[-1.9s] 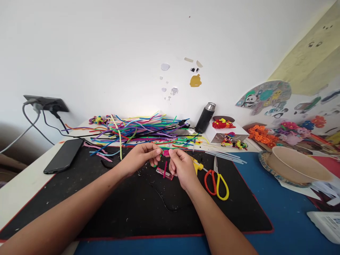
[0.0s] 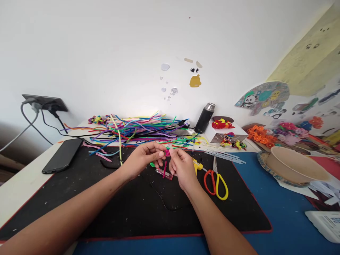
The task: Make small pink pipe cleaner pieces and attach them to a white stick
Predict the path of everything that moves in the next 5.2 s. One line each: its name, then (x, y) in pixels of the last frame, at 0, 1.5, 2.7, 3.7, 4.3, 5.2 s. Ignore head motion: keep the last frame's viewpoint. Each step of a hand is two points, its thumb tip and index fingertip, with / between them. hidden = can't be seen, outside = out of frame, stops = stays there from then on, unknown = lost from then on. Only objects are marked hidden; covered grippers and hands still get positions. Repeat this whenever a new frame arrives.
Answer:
small green pipe cleaner coil: (152, 164) (152, 164) (152, 164) (159, 155) (162, 153) (163, 153)
left hand: (167, 154)/(166, 151) (167, 156)/(168, 149) (153, 157)/(151, 158) (159, 157)/(156, 157) (164, 154)/(160, 153) (165, 157)/(164, 153)
right hand: (170, 148)/(172, 160) (169, 150)/(169, 156) (164, 154)/(162, 159) (163, 154)/(163, 160) stops

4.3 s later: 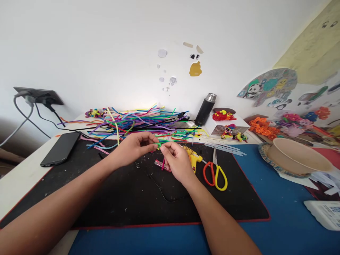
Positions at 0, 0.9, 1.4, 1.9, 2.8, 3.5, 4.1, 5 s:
left hand: (161, 146)/(158, 145) (162, 149)/(162, 146) (159, 149)/(162, 148) (162, 150)/(163, 146) (163, 147)/(157, 150) stops

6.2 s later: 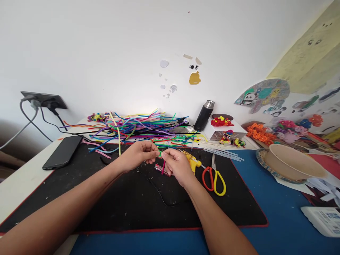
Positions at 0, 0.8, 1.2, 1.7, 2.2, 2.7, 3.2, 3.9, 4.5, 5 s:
small green pipe cleaner coil: (160, 154) (158, 152) (156, 161) stops
left hand: (163, 154)/(157, 156) (159, 153)/(152, 158) (155, 161)/(148, 166) (158, 164)/(166, 170) (161, 153)/(161, 156) (164, 141)/(162, 142) (170, 130)/(170, 129) (157, 137)/(158, 137) (156, 135)/(156, 138) (156, 129)/(156, 130)
right hand: (161, 152)/(162, 159) (164, 151)/(162, 156) (164, 150)/(163, 154) (164, 150)/(161, 155) (160, 153)/(157, 158) (147, 168)/(145, 171) (146, 170)/(147, 171) (146, 171)/(147, 173) stops

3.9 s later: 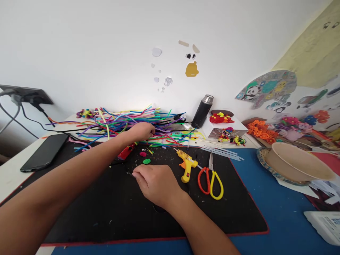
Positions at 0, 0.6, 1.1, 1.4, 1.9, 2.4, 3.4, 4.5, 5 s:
long pink pipe cleaner: hidden hidden hidden (134, 92) (146, 168) (140, 179) (115, 199) (92, 224) (69, 177)
left hand: (151, 134)/(153, 135) (150, 133)/(150, 136) (149, 126)/(149, 128) (131, 85)/(129, 86) (147, 144)/(142, 144) (144, 152)/(139, 153) (130, 138)/(130, 142) (122, 144)/(125, 146) (68, 107)/(76, 111)
right hand: (134, 174)/(137, 176) (134, 176)/(137, 179) (135, 176)/(137, 178) (136, 175)/(135, 178) (148, 153)/(147, 162) (134, 166)/(140, 173) (160, 145)/(159, 153) (179, 179)/(179, 186) (160, 188)/(161, 191)

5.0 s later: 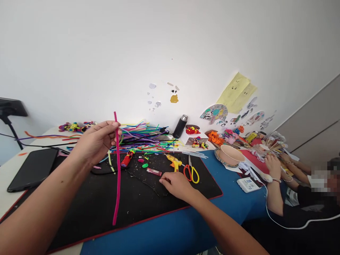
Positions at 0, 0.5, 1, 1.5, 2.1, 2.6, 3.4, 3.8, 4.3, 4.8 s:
long pink pipe cleaner: (118, 169) (120, 175) (128, 179) (130, 186) (149, 203) (154, 205) (155, 200) (145, 199) (129, 178) (136, 179)
yellow hot glue gun: (175, 162) (175, 162) (175, 162) (174, 161) (175, 161) (163, 161) (164, 156) (162, 157) (165, 144) (162, 146)
left hand: (122, 125)/(119, 127) (128, 129)/(125, 133) (140, 137)/(136, 141) (147, 142)/(141, 148) (166, 170)/(160, 173) (168, 174)/(164, 178) (170, 177)/(165, 182) (165, 180)/(159, 184) (142, 141)/(134, 147) (142, 144)/(135, 148)
right hand: (161, 180)/(161, 184) (168, 164)/(168, 167) (178, 166)/(179, 168) (176, 168)/(176, 167) (178, 165)/(179, 168) (163, 169)/(167, 170) (164, 165)/(161, 167) (160, 168)/(156, 166) (165, 145)/(157, 149) (159, 146)/(151, 155)

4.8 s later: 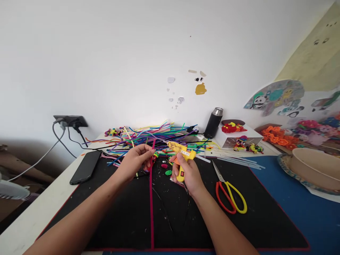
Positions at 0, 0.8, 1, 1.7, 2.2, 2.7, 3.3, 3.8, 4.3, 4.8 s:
yellow hot glue gun: (182, 153) (177, 157) stops
left hand: (158, 149)/(152, 154) (162, 154)/(155, 158) stops
right hand: (177, 153)/(170, 163) (172, 158)/(169, 171) (172, 157)/(170, 172) (172, 157)/(170, 171) (171, 158)/(171, 172) (170, 159)/(171, 173) (171, 158)/(170, 171) (171, 159)/(170, 170) (170, 159)/(169, 169) (170, 159)/(171, 174)

